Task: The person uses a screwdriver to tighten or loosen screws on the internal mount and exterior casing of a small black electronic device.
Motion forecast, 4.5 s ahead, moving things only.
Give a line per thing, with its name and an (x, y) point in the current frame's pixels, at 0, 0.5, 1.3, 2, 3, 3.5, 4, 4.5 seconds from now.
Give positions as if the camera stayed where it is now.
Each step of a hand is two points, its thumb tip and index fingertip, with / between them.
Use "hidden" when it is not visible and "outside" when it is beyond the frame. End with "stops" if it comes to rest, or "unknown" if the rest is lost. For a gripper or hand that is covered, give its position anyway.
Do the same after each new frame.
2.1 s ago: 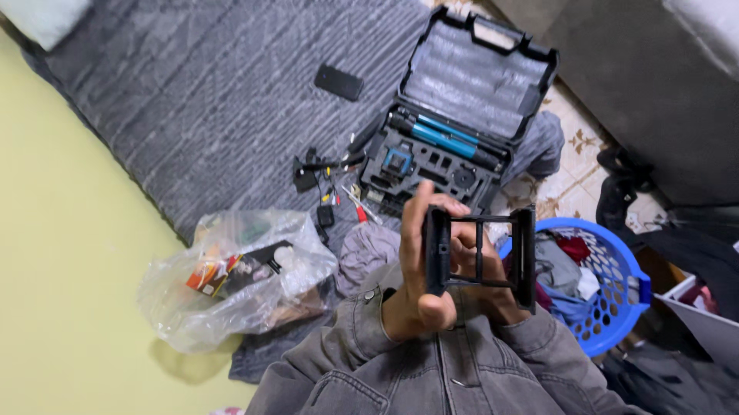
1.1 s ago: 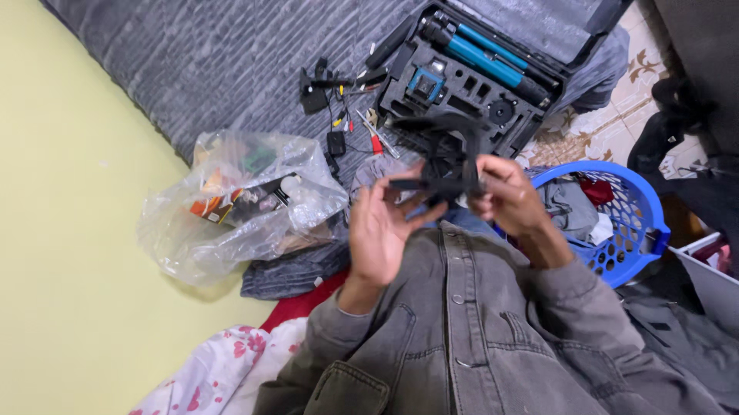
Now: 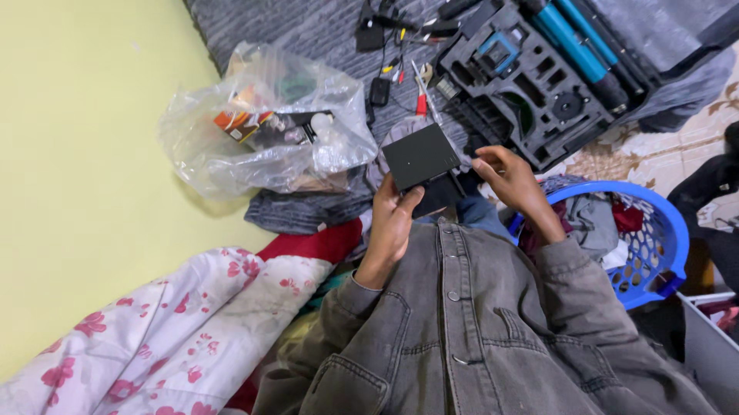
black scissor-lift platform: (424, 165) (408, 149) (370, 156) (376, 152) (389, 145) (399, 139) (401, 124) (418, 117)
clear-handled screwdriver: (427, 97) (427, 97) (425, 78) (437, 113) (449, 219) (460, 216) (475, 222) (494, 248)
left hand: (421, 190)/(416, 165) (408, 165)/(412, 151) (377, 164)/(366, 156) (382, 164)/(384, 163) (379, 161)/(383, 152) (392, 158)/(394, 148) (398, 145)/(399, 130) (419, 131)/(420, 116)
right hand: (475, 163)/(478, 152) (447, 140)/(450, 137) (422, 92)/(431, 83) (444, 126)/(451, 130) (474, 227)/(473, 208) (483, 221)/(481, 208) (489, 236)/(493, 214) (490, 259)/(502, 233)

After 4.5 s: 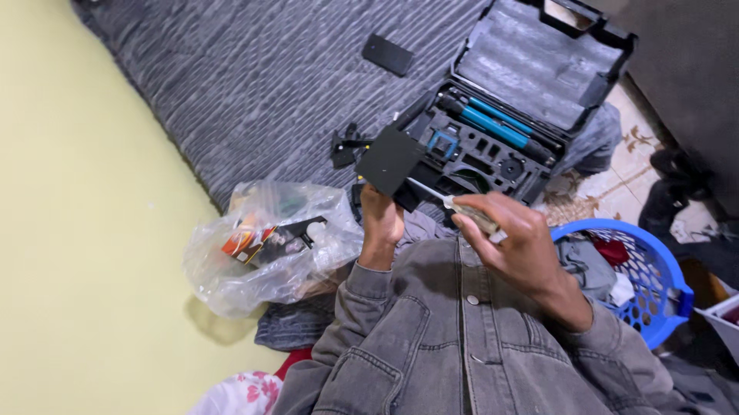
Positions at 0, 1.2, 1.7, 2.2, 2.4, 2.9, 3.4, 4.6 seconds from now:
black scissor-lift platform: (393, 165) (431, 169) (446, 183) (511, 146) (477, 144) (453, 149) (470, 168) (448, 168)
clear-handled screwdriver: (453, 204) (606, 239) (518, 269) (599, 267) (569, 267) (718, 273) (676, 249) outside
left hand: (395, 174)/(394, 165) (412, 181)/(419, 157) (415, 178)/(432, 155) (471, 171)/(484, 137) (464, 154)/(508, 145) (443, 153)/(490, 149) (483, 188)/(502, 175) (451, 185)/(456, 171)
right hand: (458, 221)/(460, 202) (680, 219)/(649, 231) (462, 242)/(484, 204) (477, 209)/(513, 196) (469, 215)/(482, 195) outside (696, 287)/(656, 242) (643, 220)/(619, 213)

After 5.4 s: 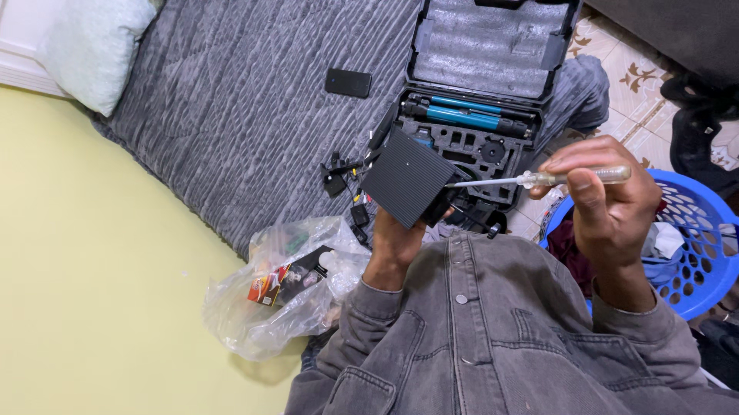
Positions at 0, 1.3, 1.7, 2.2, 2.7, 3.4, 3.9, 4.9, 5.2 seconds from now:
black scissor-lift platform: (411, 179) (406, 198) (408, 209) (404, 224) (419, 222) (431, 199) (417, 205) (475, 230) (451, 207)
clear-handled screwdriver: (536, 179) (530, 205) (579, 216) (590, 202) (534, 236) (553, 216) (595, 202) (582, 269) (546, 238)
left hand: (398, 188)/(417, 179) (408, 215)/(414, 196) (392, 198)/(403, 197) (416, 203)/(409, 194) (443, 206)/(419, 175) (454, 215)/(453, 181) (406, 197)/(419, 190) (490, 205)/(486, 187) (462, 195)/(463, 184)
right hand: (579, 171)/(556, 173) (495, 205)/(498, 206) (501, 231)/(509, 219) (489, 240)/(514, 238) (494, 225)/(507, 235) (505, 211)/(512, 189) (508, 226)/(523, 215) (534, 226)/(542, 253) (512, 215)/(530, 220)

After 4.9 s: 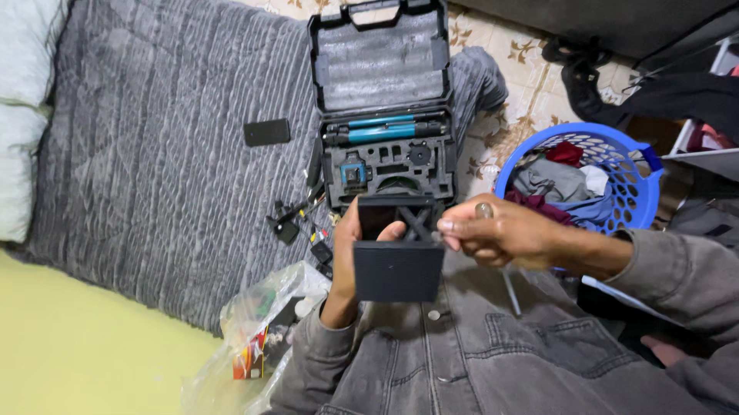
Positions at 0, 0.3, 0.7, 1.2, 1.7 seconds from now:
black scissor-lift platform: (397, 249) (374, 233) (367, 220) (366, 209) (381, 219)
clear-handled screwdriver: (499, 254) (460, 235) (498, 183) (493, 180) (487, 187)
left hand: (401, 223)/(394, 207) (382, 218)/(381, 206) (375, 223)/(379, 208) (362, 211)/(384, 204) (367, 225)/(388, 222)
right hand: (448, 228)/(463, 250) (425, 224)/(443, 223) (427, 238)/(463, 229) (431, 227)/(429, 208) (428, 234)/(447, 226)

